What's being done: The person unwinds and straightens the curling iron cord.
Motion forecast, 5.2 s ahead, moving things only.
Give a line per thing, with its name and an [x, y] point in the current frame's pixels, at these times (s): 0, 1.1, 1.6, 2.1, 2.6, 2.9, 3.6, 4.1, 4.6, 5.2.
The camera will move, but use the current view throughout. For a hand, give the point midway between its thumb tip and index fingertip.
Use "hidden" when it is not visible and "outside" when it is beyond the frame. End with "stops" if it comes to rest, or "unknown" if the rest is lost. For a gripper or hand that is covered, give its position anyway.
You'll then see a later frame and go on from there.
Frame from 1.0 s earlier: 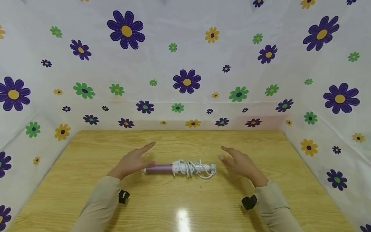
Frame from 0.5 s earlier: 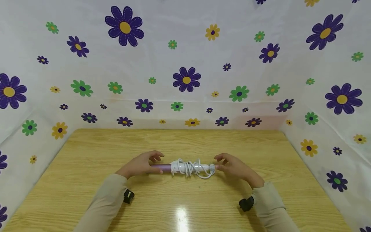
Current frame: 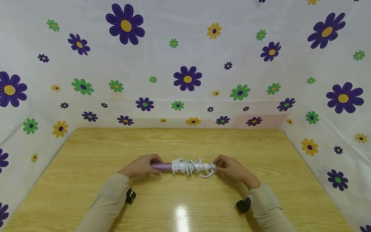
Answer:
purple and white curling iron with cord: [177, 167] [175, 165] [174, 166] [172, 166] [172, 166] [172, 166] [172, 161] stops

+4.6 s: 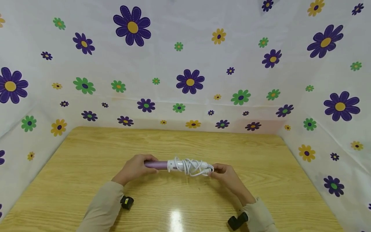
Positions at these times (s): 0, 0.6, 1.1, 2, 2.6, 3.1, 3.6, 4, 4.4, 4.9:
purple and white curling iron with cord: [173, 166] [171, 164] [172, 165] [171, 166] [172, 164] [169, 165] [170, 166] [179, 167] [170, 165] [165, 162]
left hand: [161, 165] [160, 163] [161, 164] [159, 165] [161, 165] [158, 165] [158, 166] [165, 167] [157, 166] [153, 164]
right hand: [208, 170] [207, 171] [208, 171] [205, 170] [206, 165] [204, 167] [203, 168] [188, 174] [200, 169] [208, 170]

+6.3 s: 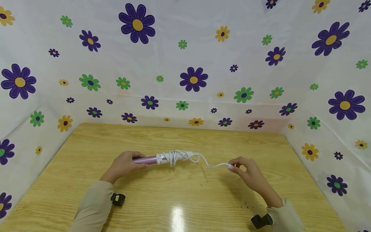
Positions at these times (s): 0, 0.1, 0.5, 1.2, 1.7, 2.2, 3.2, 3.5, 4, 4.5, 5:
purple and white curling iron with cord: [162, 159] [162, 158] [161, 154] [162, 156] [161, 157] [162, 158] [161, 159] [162, 161] [160, 156] [157, 151] [157, 154]
right hand: [228, 165] [230, 167] [233, 173] [232, 173] [217, 159] [201, 157] [201, 155] [202, 151] [207, 163] [209, 160] [217, 152]

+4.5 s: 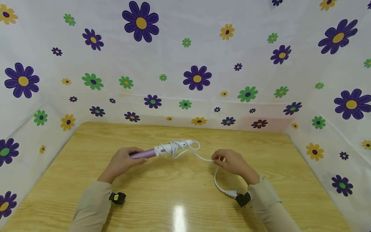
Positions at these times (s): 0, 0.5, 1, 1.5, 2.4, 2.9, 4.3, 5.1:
purple and white curling iron with cord: [161, 150] [160, 154] [162, 155] [161, 156] [162, 159] [161, 157] [158, 154] [157, 155]
right hand: [213, 160] [221, 151] [226, 150] [208, 143] [196, 142] [203, 154] [202, 151] [196, 157]

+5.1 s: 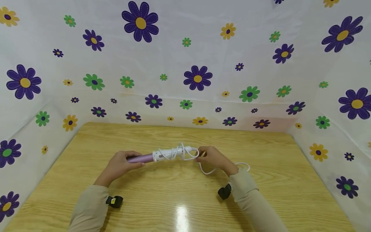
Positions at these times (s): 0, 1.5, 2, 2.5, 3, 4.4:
right hand: [197, 158] [218, 163] [216, 158] [194, 150] [199, 155] [216, 164]

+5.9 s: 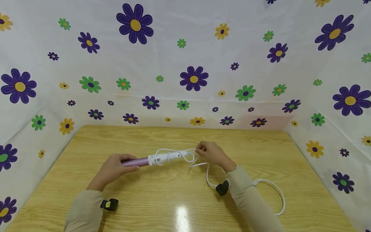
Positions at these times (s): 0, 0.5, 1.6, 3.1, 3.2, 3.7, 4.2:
purple and white curling iron with cord: [154, 159] [152, 157] [149, 163] [138, 150] stops
left hand: [141, 161] [140, 160] [136, 164] [126, 156] stops
right hand: [196, 150] [196, 154] [210, 143] [214, 147] [205, 143] [180, 142] [180, 153]

